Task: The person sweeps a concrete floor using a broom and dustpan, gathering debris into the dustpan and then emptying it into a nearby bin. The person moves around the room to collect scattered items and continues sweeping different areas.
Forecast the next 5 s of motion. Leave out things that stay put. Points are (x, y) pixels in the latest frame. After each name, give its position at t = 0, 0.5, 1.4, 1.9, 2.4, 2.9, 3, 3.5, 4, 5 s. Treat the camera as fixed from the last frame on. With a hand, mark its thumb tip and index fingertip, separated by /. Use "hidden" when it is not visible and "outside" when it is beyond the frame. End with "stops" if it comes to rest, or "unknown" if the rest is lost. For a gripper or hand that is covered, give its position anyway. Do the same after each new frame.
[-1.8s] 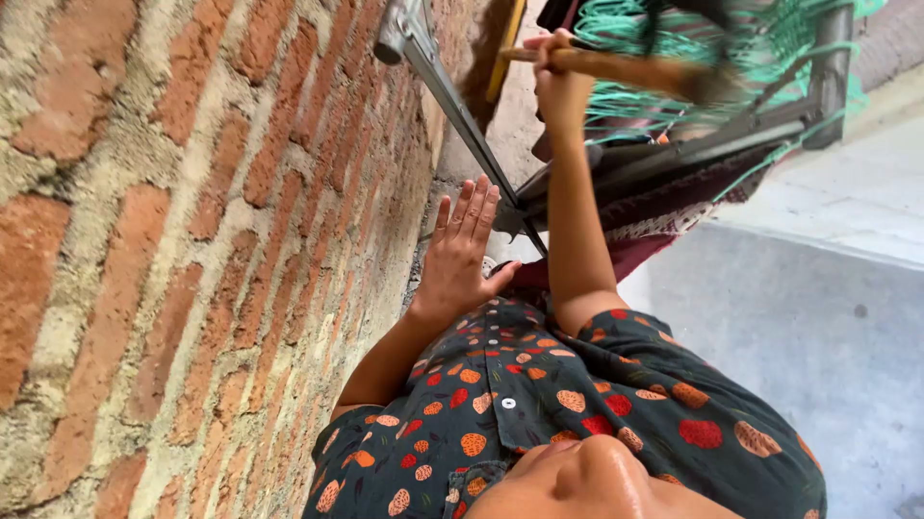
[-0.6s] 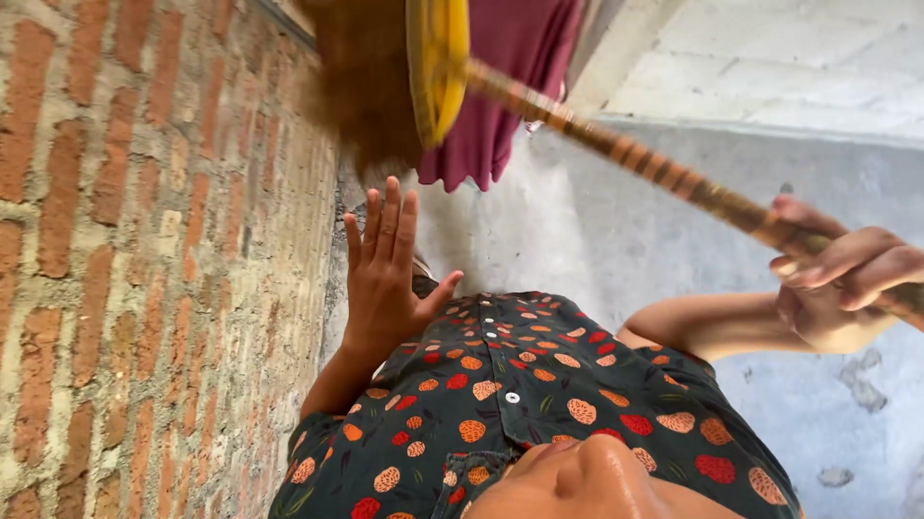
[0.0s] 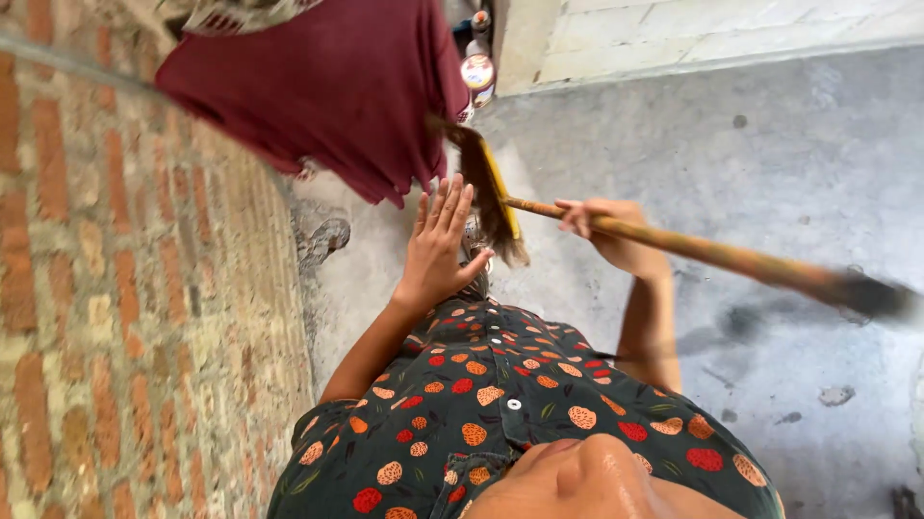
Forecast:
yellow straw broom: (556, 212) (573, 96) (555, 58) (547, 48) (550, 31) (495, 17) stops
left hand: (494, 251)/(470, 186) (542, 108)/(529, 40) (552, 4)/outside (530, 0)/outside outside outside outside outside outside outside
right hand: (568, 225)/(582, 236) (586, 73)/(589, 67) (541, 9)/(549, 8) outside outside outside outside outside outside outside

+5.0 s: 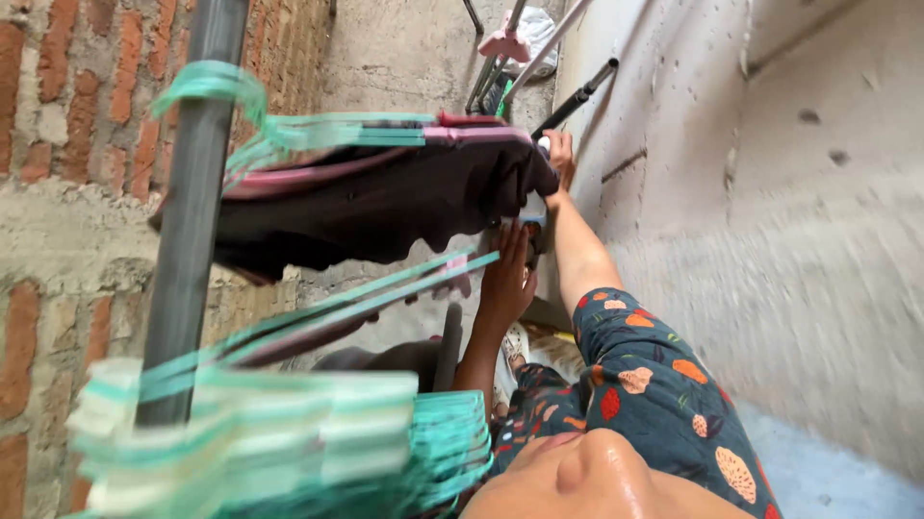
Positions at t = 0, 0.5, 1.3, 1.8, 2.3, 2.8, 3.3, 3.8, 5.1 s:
yellow straw broom: (552, 337) (552, 337) (622, 366) (593, 352) (709, 451) outside outside outside outside
blue long-handled dustpan: (531, 211) (540, 266) (546, 388) (565, 388) (667, 442) (909, 500) outside outside outside
left hand: (535, 274)/(527, 229) (552, 321)/(538, 279) (570, 429)/(566, 400) (570, 454)/(573, 428) (672, 506)/(680, 478) outside outside outside outside
right hand: (527, 140)/(542, 130) (539, 218)/(564, 214) (656, 350)/(653, 358) (633, 309)/(627, 314) outside outside outside outside outside

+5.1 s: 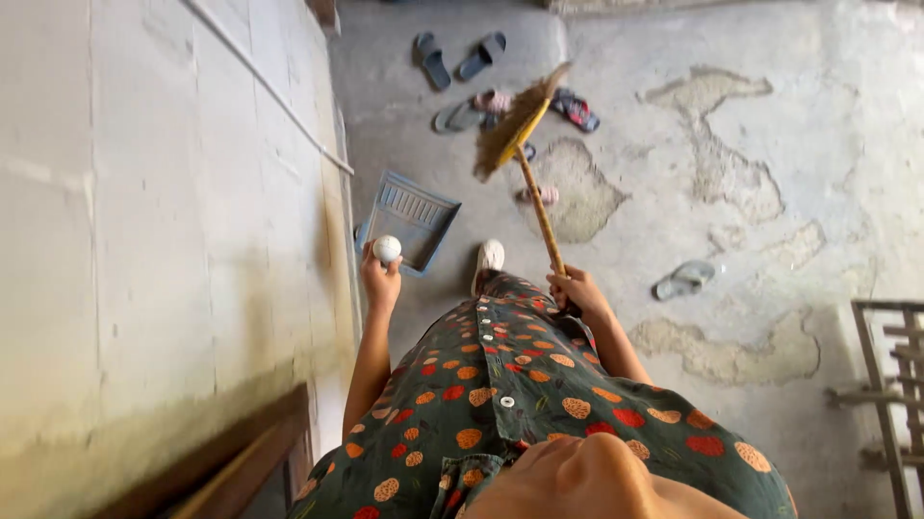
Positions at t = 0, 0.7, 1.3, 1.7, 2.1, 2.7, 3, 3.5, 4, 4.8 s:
yellow straw broom: (530, 180) outside outside outside outside outside outside outside outside outside
blue long-handled dustpan: (410, 221) outside outside outside outside outside outside outside outside outside
left hand: (404, 254)/(388, 238) outside outside outside outside outside outside outside outside outside
right hand: (554, 273)/(553, 266) (499, 16)/(505, 20) outside outside outside outside outside outside outside outside

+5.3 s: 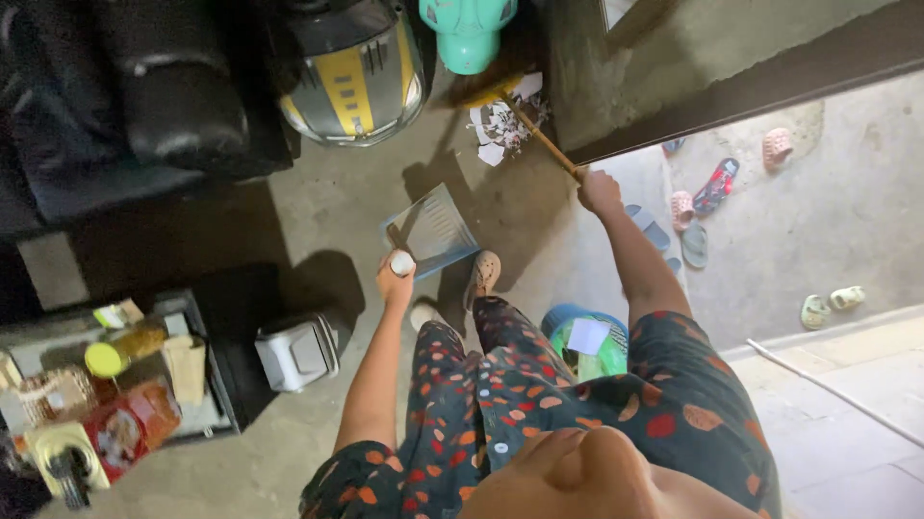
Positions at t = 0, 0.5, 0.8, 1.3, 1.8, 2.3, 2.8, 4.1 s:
yellow straw broom: (528, 127) (517, 178) (518, 117) (519, 87) (523, 180) (498, 184) (509, 172) (493, 221)
blue long-handled dustpan: (430, 234) (411, 191) (409, 185) (404, 188) (405, 192) (409, 196) (408, 197) (405, 203)
pile of white paper scraps: (504, 123) (481, 151) (476, 139) (476, 139) (474, 144) (479, 165) (475, 178) (432, 184)
left hand: (418, 262)/(396, 248) (394, 229)/(387, 215) (389, 222)/(383, 209) (385, 224)/(380, 211) (386, 224)/(382, 209) (388, 219)/(375, 201) (384, 224)/(370, 207) (384, 226)/(374, 212)
right hand: (576, 191)/(574, 180) (563, 263)/(569, 247) (525, 243)/(535, 232) (520, 158)/(524, 155) (537, 271)/(544, 258) (515, 273)/(521, 256) (524, 253)/(523, 232) (511, 316)/(515, 301)

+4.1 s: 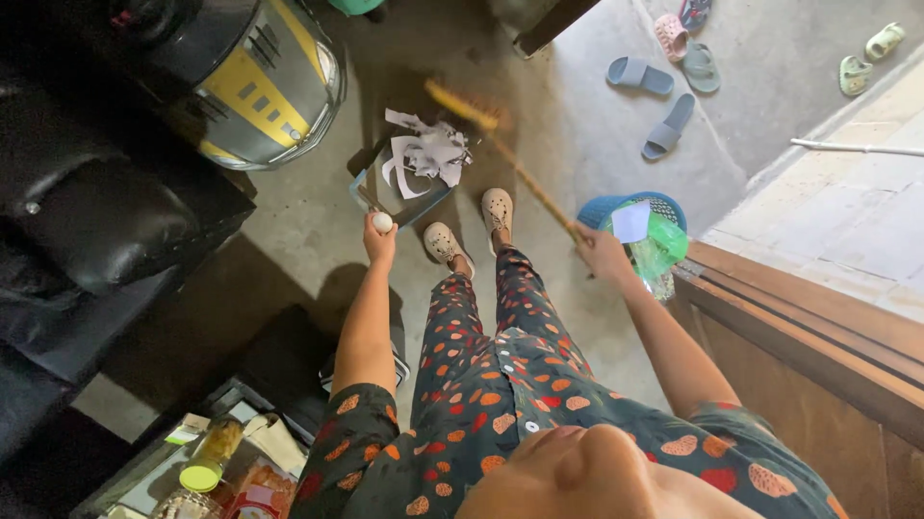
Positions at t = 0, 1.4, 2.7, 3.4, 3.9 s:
yellow straw broom: (508, 156) (452, 220) (501, 180) (511, 222) (524, 218)
blue long-handled dustpan: (404, 183) (390, 196) (420, 267) (431, 295) (429, 302)
pile of white paper scraps: (426, 151) (392, 187) (417, 257) (428, 291) (427, 298)
left hand: (397, 217)/(379, 209) (411, 235)/(390, 224) (435, 332)/(419, 334) (440, 354)/(425, 354) (440, 341)/(423, 342)
right hand: (576, 246)/(571, 227) (502, 288)/(504, 272) (594, 204)/(577, 189) (608, 245)/(580, 231) (564, 268)/(560, 255)

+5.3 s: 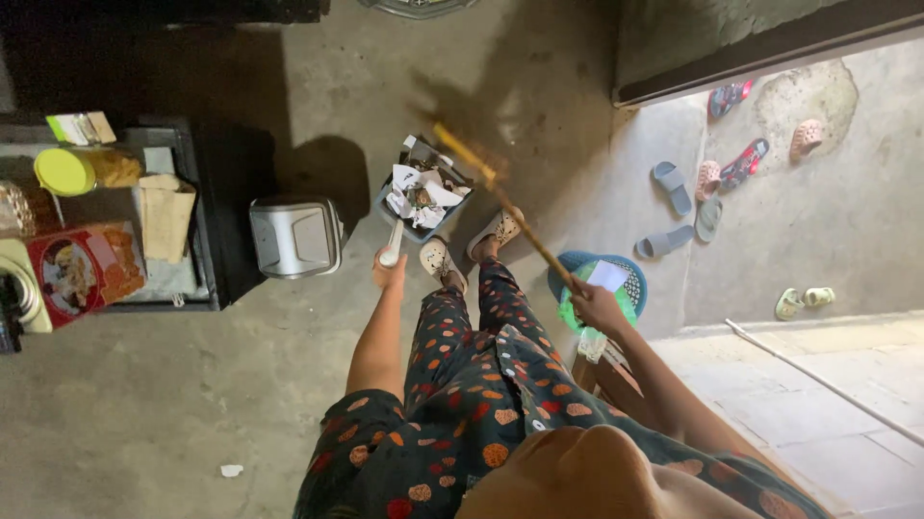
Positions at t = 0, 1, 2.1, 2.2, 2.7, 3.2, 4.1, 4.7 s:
yellow straw broom: (505, 205) (548, 165) (492, 235) (493, 237) (572, 180) (473, 230) (505, 235) (532, 235)
blue long-handled dustpan: (424, 193) (422, 216) (432, 193) (433, 192) (426, 193) (414, 200) stops
pile of white paper scraps: (423, 193) (422, 219) (433, 195) (430, 195) (427, 192) (412, 202) (412, 206) (421, 199)
left hand: (409, 240)/(387, 232) (397, 282)/(379, 272) (421, 224)/(406, 205) (418, 223)/(404, 204) (405, 237)/(390, 221) (395, 235)/(384, 220) stops
right hand: (565, 299)/(563, 276) (643, 218)/(625, 199) (549, 312)/(547, 302) (563, 322)/(563, 310) (589, 278)/(593, 259) (536, 305)/(537, 297) (574, 325)/(561, 298) (560, 331)/(559, 304)

